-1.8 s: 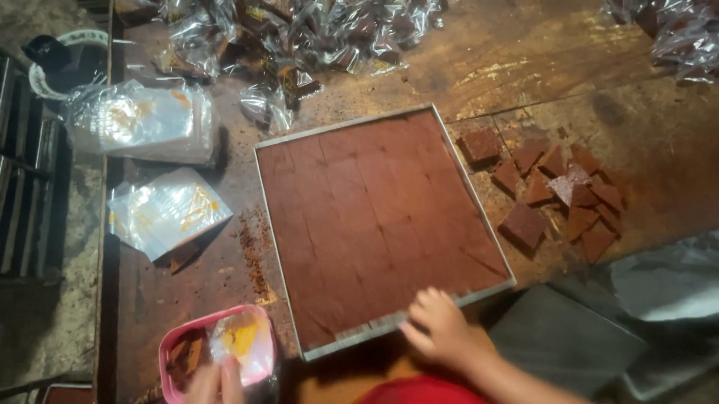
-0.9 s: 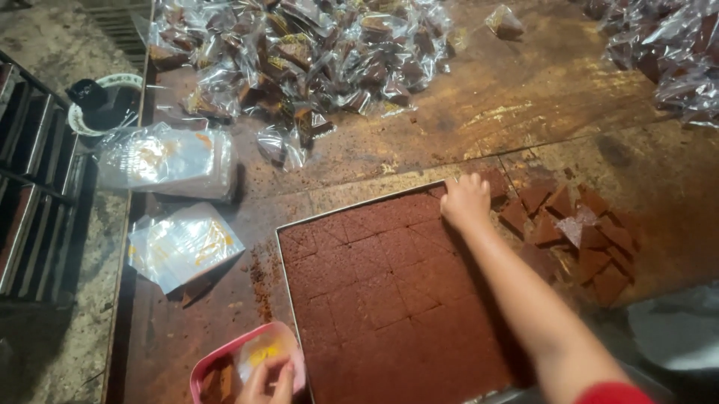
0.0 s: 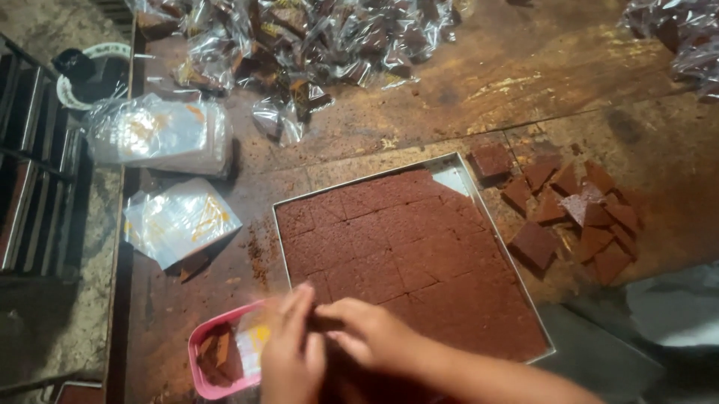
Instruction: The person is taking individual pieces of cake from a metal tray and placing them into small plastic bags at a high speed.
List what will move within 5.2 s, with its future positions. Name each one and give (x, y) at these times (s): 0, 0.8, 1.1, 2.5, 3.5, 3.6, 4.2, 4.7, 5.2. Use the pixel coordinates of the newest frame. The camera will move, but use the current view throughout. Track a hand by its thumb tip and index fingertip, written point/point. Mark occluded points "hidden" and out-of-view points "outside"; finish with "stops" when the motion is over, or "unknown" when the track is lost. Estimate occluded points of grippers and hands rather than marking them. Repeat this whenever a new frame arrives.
triangular cake piece: (324, 322) (363, 127) (372, 86) stops
triangular cake piece: (458, 200) (454, 179) (520, 135) stops
triangular cake piece: hidden (417, 183) (417, 183) (391, 179) hidden hidden hidden hidden hidden
triangular cake piece: hidden hidden hidden hidden (384, 193) (384, 193) (338, 248) (285, 311) (300, 120)
small clear plastic bag with yellow logo: (286, 314) (354, 140) (376, 84) (376, 84) (376, 84) (376, 84) hidden hidden hidden
left hand: (308, 340)/(309, 294) (295, 340)/(278, 327) (293, 334)/(277, 332) (272, 350)/(279, 331) (278, 321)/(267, 294) (288, 329)/(279, 286) (299, 344)/(291, 341) (281, 344)/(281, 305) (297, 347)/(291, 343)
right hand: (341, 335)/(321, 315) (452, 193)/(449, 180) (498, 158)/(513, 140) (395, 207)/(394, 185) (336, 297)/(324, 283) (342, 297)/(329, 281) (375, 197)/(375, 178) (341, 304)/(304, 292) (364, 208)/(358, 174)

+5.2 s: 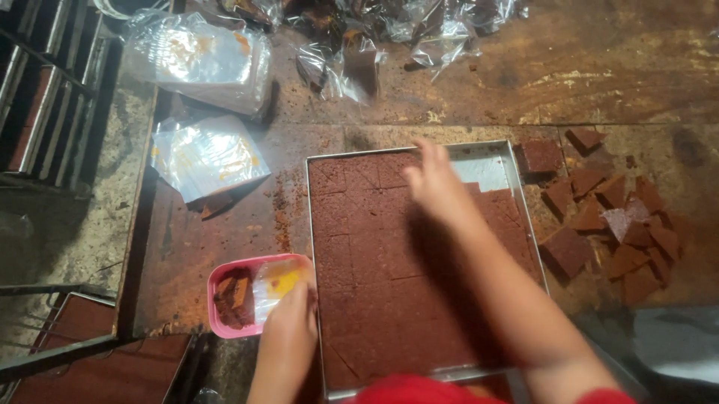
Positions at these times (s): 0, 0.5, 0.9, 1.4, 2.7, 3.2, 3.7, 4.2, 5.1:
triangular cake piece: hidden (334, 258) (315, 268) (358, 109) hidden hidden hidden hidden hidden
triangular cake piece: hidden hidden hidden hidden (421, 204) (352, 276) (385, 277) hidden hidden
triangular cake piece: hidden hidden hidden hidden (398, 162) (398, 162) (398, 162) (384, 160) hidden
small clear plastic bag with yellow logo: (283, 283) (288, 274) (290, 259) (361, 130) hidden hidden hidden hidden hidden
small clear plastic bag with yellow logo: hidden hidden hidden hidden (285, 284) (287, 279) (385, 277) hidden hidden
left hand: (314, 302)/(309, 297) (302, 297)/(310, 259) (308, 286)/(303, 241) (321, 298)/(319, 276) (310, 308)/(308, 303) (310, 297)/(313, 268) (351, 318)/(368, 292) (299, 312)/(305, 298) (317, 315)/(311, 313)
right hand: (407, 177)/(407, 139) (381, 263)/(348, 248) (348, 292)/(312, 274) (400, 208)/(386, 173) (418, 213)/(430, 171) (393, 279)/(369, 268) (402, 261)/(373, 240) (394, 187)/(398, 171) (382, 176)/(391, 153)

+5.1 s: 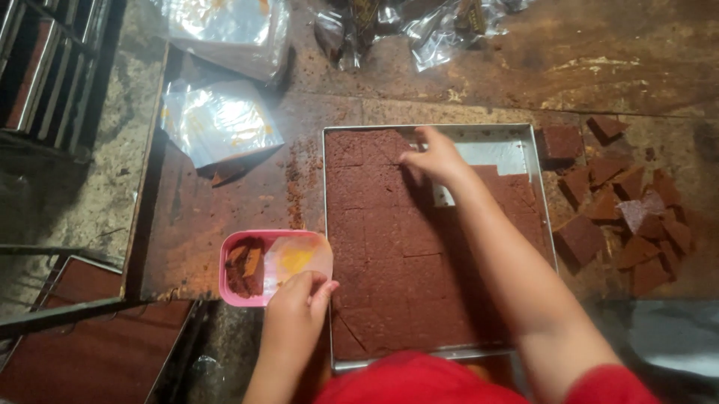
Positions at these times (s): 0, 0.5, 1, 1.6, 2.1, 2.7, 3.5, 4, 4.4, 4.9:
triangular cake piece: (411, 157) (331, 259) hidden hidden hidden hidden hidden hidden hidden hidden
triangular cake piece: hidden (426, 177) (426, 177) (346, 259) (388, 77) hidden hidden hidden hidden hidden
triangular cake piece: hidden hidden hidden (410, 191) (410, 191) (344, 250) hidden hidden hidden hidden
triangular cake piece: hidden hidden hidden (484, 173) (484, 173) (484, 173) (485, 176) (358, 257) (403, 279) hidden
small clear plastic bag with yellow logo: hidden hidden (295, 254) (302, 251) (386, 86) hidden hidden hidden hidden hidden
small clear plastic bag with yellow logo: hidden hidden hidden hidden hidden hidden (298, 257) (298, 258) (401, 275) hidden
left hand: (328, 289)/(322, 286) (316, 272)/(325, 236) (329, 274)/(323, 273) (317, 271)/(332, 233) (335, 276)/(330, 261) (325, 285)/(338, 234) (324, 286)/(317, 291) (322, 274)/(324, 251) (364, 308)/(385, 285) (316, 286)/(319, 281)
right hand: (401, 154)/(410, 131) (387, 269)/(351, 250) (438, 178)/(427, 148) (395, 264)/(361, 247) (418, 182)/(417, 148) (402, 266)/(368, 246) (477, 167)/(481, 168) (399, 268)/(378, 246) (405, 271)/(385, 239) (462, 199)/(464, 183)

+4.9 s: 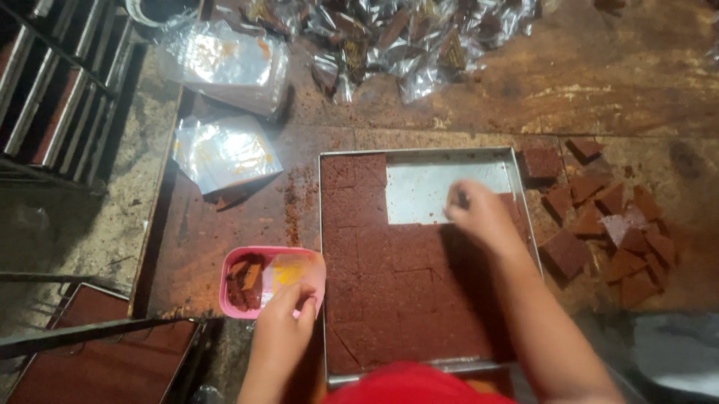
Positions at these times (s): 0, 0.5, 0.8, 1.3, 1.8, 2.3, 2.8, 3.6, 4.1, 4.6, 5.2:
triangular cake piece: (461, 200) (359, 253) hidden hidden hidden hidden hidden hidden hidden hidden hidden
triangular cake piece: (374, 166) (374, 166) (374, 166) (380, 167) (376, 255) (376, 122) hidden hidden hidden hidden hidden
triangular cake piece: hidden hidden (362, 179) (368, 182) (365, 277) (365, 277) (349, 273) hidden hidden hidden hidden
triangular cake piece: hidden hidden hidden hidden (370, 199) (370, 199) (370, 199) (368, 196) (338, 272) hidden hidden
triangular cake piece: hidden hidden hidden hidden hidden hidden hidden hidden (367, 211) (369, 215) (328, 275)
small clear plastic bag with yellow logo: (294, 275) (355, 255) hidden hidden hidden hidden hidden hidden hidden hidden hidden
small clear plastic bag with yellow logo: hidden hidden (292, 277) (294, 275) (307, 268) (375, 133) hidden hidden hidden hidden hidden
small clear plastic bag with yellow logo: hidden hidden hidden hidden hidden hidden hidden (297, 278) (306, 261) hidden hidden
small clear plastic bag with yellow logo: hidden hidden hidden hidden hidden hidden hidden hidden hidden (296, 274) (292, 256)
left hand: (311, 302)/(314, 298) (362, 310)/(377, 274) (318, 304)/(313, 293) (312, 304)/(315, 302) (342, 298)/(347, 253) (330, 298)/(326, 278) (300, 295)/(309, 273) (314, 299)/(308, 309) (320, 286)/(327, 243) (312, 305)/(312, 297) (320, 288)/(325, 247)
right hand: (446, 215)/(447, 200) (380, 271)/(369, 242) (396, 173)/(393, 156) (376, 181)/(393, 172) (399, 271)/(387, 251) (389, 258)/(381, 210) (368, 287)/(349, 268) (363, 198)/(373, 188) (364, 302)/(327, 268) (395, 221)/(367, 180) (367, 301)/(330, 271)

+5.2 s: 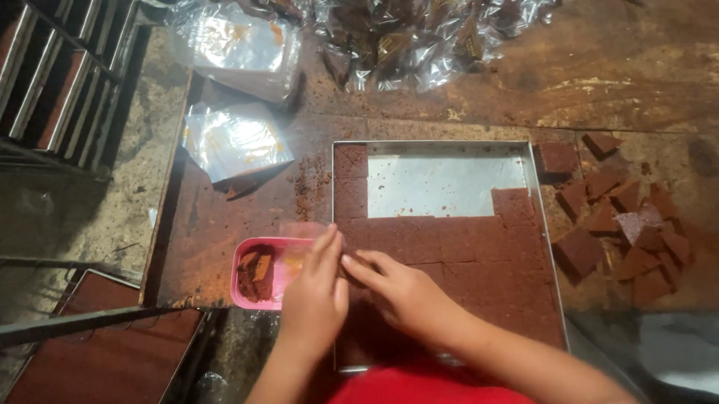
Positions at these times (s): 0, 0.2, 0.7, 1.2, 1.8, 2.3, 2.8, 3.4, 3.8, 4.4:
triangular cake piece: (346, 267) (339, 261) (362, 170) (383, 90) hidden hidden hidden hidden hidden hidden
triangular cake piece: hidden (387, 229) (386, 232) (374, 233) (379, 99) hidden hidden hidden hidden hidden
triangular cake piece: hidden hidden hidden hidden (378, 244) (395, 233) (365, 259) hidden hidden hidden
triangular cake piece: hidden hidden hidden hidden hidden (389, 278) (389, 278) (389, 278) (409, 248) (372, 256)
small clear plastic bag with yellow logo: (309, 247) (339, 259) (359, 170) (377, 89) hidden hidden hidden hidden hidden hidden
small clear plastic bag with yellow logo: hidden hidden (314, 268) (307, 261) (378, 112) hidden hidden hidden hidden hidden
small clear plastic bag with yellow logo: hidden hidden hidden hidden (285, 266) (295, 282) (366, 255) hidden hidden hidden
small clear plastic bag with yellow logo: hidden hidden hidden hidden hidden hidden hidden (288, 271) (293, 271) (372, 254)
left hand: (335, 280)/(341, 239) (370, 298)/(377, 261) (330, 298)/(324, 293) (318, 292)/(330, 254) (351, 288)/(333, 271) (333, 290)/(338, 285) (397, 310)/(410, 281) (334, 288)/(332, 287) (310, 290)/(315, 282) (367, 305)/(387, 266)
right hand: (382, 294)/(347, 263) (379, 276)/(352, 242) (382, 222)/(390, 203) (378, 250)/(385, 222) (415, 243)/(395, 197) (397, 254)/(390, 216) (393, 287)/(372, 241) (384, 299)/(391, 265) (414, 264)/(415, 242) (389, 278)/(387, 256)

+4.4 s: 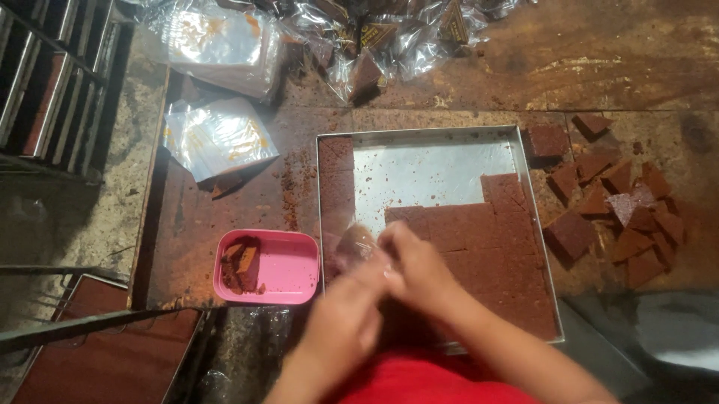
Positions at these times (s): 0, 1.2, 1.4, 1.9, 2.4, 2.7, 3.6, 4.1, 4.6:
stack of yellow-printed plastic bags: (220, 138) (218, 127) (217, 127) (216, 125) (309, 120) (401, 205) (406, 222) (363, 228) (413, 315)
left hand: (355, 298)/(373, 259) (240, 144)/(248, 139) (238, 149)/(247, 132) (240, 143)/(246, 137) (276, 112)/(288, 105) (372, 180)/(377, 172) (439, 283)/(381, 174) (332, 210)/(358, 191) (384, 286)/(439, 281)
right hand: (376, 270)/(374, 248) (409, 281)/(403, 254) (408, 280)/(403, 255) (409, 281)/(403, 256) (412, 269)/(411, 240) (449, 229)/(433, 202) (421, 257)/(399, 255) (439, 265)/(436, 236) (408, 259)/(382, 261)

